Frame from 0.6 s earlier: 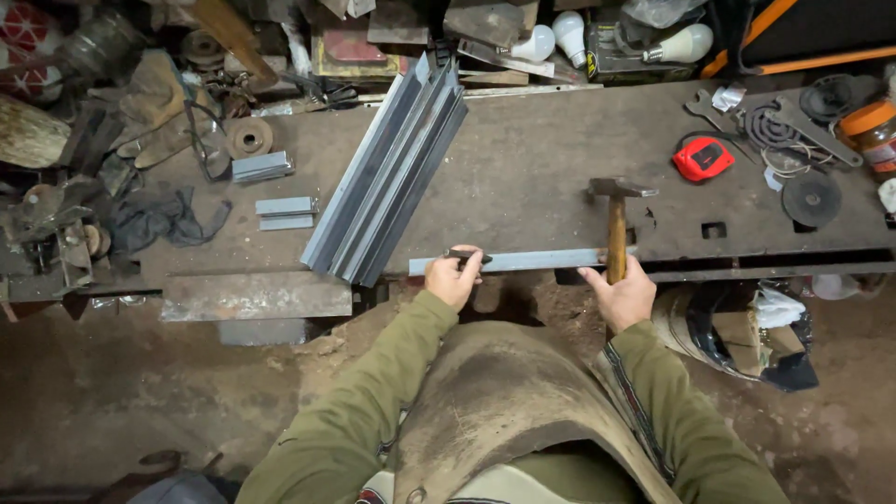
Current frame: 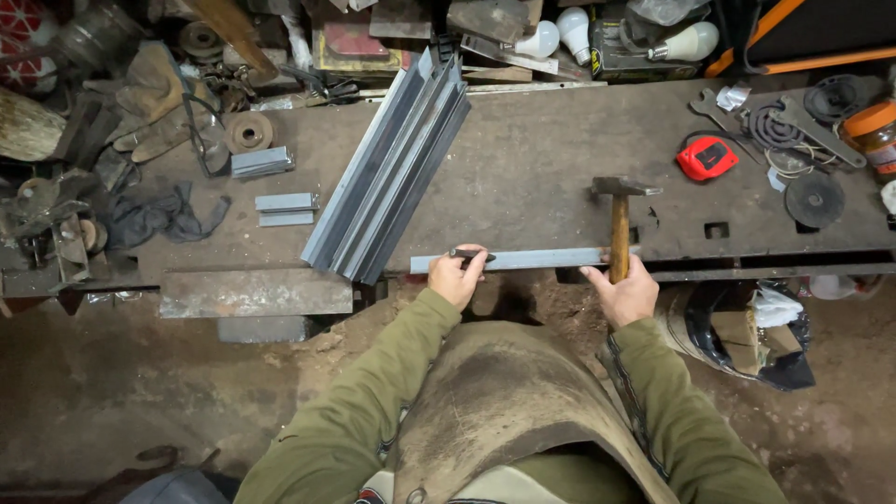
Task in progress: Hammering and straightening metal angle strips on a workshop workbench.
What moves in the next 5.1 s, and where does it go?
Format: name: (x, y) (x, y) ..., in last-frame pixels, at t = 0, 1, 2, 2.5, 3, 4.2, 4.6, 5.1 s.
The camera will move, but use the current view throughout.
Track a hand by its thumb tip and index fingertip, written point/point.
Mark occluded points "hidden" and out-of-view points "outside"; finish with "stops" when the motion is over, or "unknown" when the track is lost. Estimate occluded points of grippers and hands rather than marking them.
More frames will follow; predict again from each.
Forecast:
wooden-handled hammer: (620, 224) (557, 291) (576, 230) (609, 217) (611, 218) (580, 293) (578, 251) (587, 228)
grey metal angle strip with mitred end: (525, 259) (525, 262) (528, 260) (542, 255) (543, 255) (467, 280) (467, 280) (509, 313)
small dark metal punch: (472, 255) (503, 262) (442, 238) (436, 253) (440, 254) (473, 253) (475, 258) (464, 278)
left hand: (482, 254)/(484, 252) (504, 269)/(502, 254) (449, 233)/(461, 237) (448, 252)/(450, 250) (453, 252)/(454, 249) (476, 256)/(469, 251) (477, 259)/(474, 251) (472, 269)/(467, 257)
right hand: (585, 268)/(609, 257) (582, 337)/(587, 303) (560, 273)/(587, 258) (578, 266)/(606, 258) (579, 267)/(607, 258) (556, 330)/(554, 297) (559, 293)/(580, 268) (578, 273)/(598, 254)

